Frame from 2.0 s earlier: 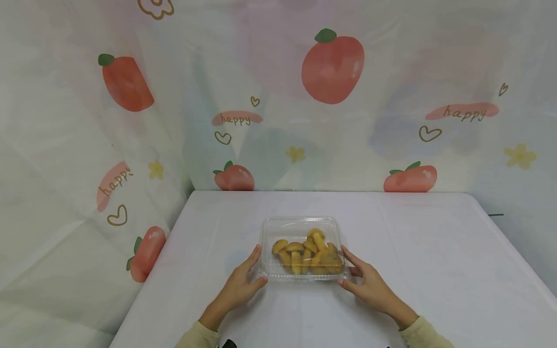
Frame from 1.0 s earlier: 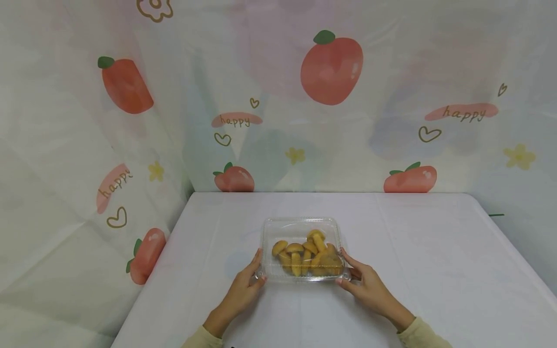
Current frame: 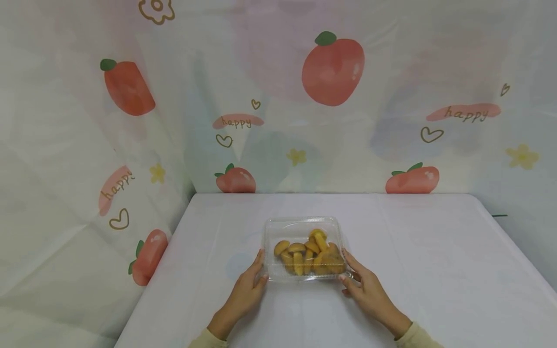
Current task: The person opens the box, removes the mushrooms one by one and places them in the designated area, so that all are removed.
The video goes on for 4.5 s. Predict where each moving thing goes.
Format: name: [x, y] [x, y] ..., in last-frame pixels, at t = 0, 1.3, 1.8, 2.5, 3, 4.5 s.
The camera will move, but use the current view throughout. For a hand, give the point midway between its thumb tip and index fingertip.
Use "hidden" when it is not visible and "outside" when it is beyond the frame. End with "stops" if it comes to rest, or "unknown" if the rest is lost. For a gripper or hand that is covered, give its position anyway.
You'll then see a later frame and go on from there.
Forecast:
clear plastic box's hinged lid: [304, 247] [304, 244] [305, 239] [304, 231] [305, 224] [303, 207]
left hand: [275, 262] [274, 257] [273, 253] [271, 245] [268, 240] [269, 217]
right hand: [349, 262] [353, 254] [355, 249] [357, 241] [358, 235] [354, 217]

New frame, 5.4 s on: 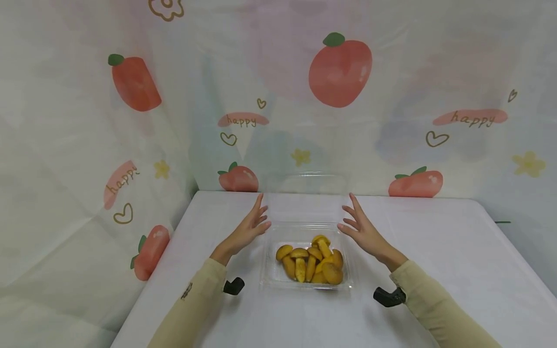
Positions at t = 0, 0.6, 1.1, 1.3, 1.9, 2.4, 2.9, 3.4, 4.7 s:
clear plastic box's hinged lid: [305, 195] [305, 191] [304, 192] [304, 194] [304, 203] [303, 208] stops
left hand: [277, 207] [278, 203] [279, 204] [278, 205] [279, 209] [279, 212] [275, 214] [272, 228] [279, 257]
right hand: [353, 208] [349, 205] [346, 203] [345, 204] [345, 207] [346, 210] [351, 210] [352, 217] [346, 247]

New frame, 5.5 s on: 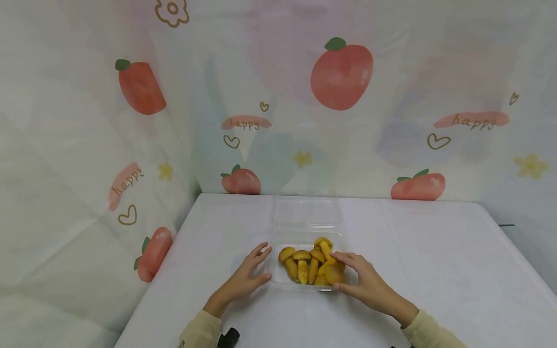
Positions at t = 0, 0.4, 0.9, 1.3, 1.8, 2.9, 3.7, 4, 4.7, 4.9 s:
yellow mushroom: [333, 275] [333, 275] [333, 274] [337, 261] [335, 273] [323, 261] [364, 237] [374, 234] [370, 244] [366, 248]
right hand: [339, 269] [339, 273] [338, 272] [344, 256] [348, 256] [332, 254] [371, 229] [381, 228] [378, 240] [374, 243]

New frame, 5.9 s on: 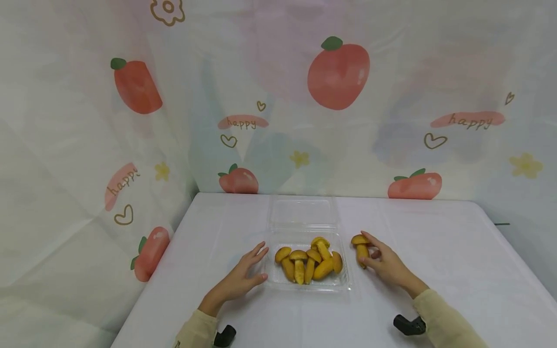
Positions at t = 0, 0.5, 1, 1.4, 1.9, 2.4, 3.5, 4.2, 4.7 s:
yellow mushroom: [329, 266] [329, 266] [329, 266] [329, 266] [329, 266] [329, 266] [328, 265] [340, 250] [348, 241]
right hand: [369, 246] [377, 241] [369, 236] [355, 246] [344, 254] [343, 257] [342, 259] [352, 245] [359, 235]

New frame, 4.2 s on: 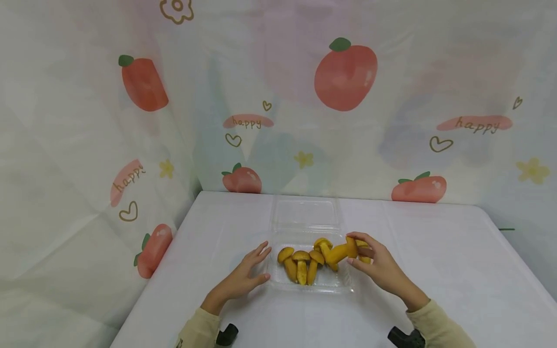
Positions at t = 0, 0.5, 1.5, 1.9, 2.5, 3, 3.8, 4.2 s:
yellow mushroom: [344, 251] [352, 243] [377, 243] [384, 243] [392, 246] [391, 251] [385, 253] [384, 253]
right hand: [356, 247] [363, 237] [381, 235] [388, 238] [398, 240] [398, 246] [392, 247] [392, 248]

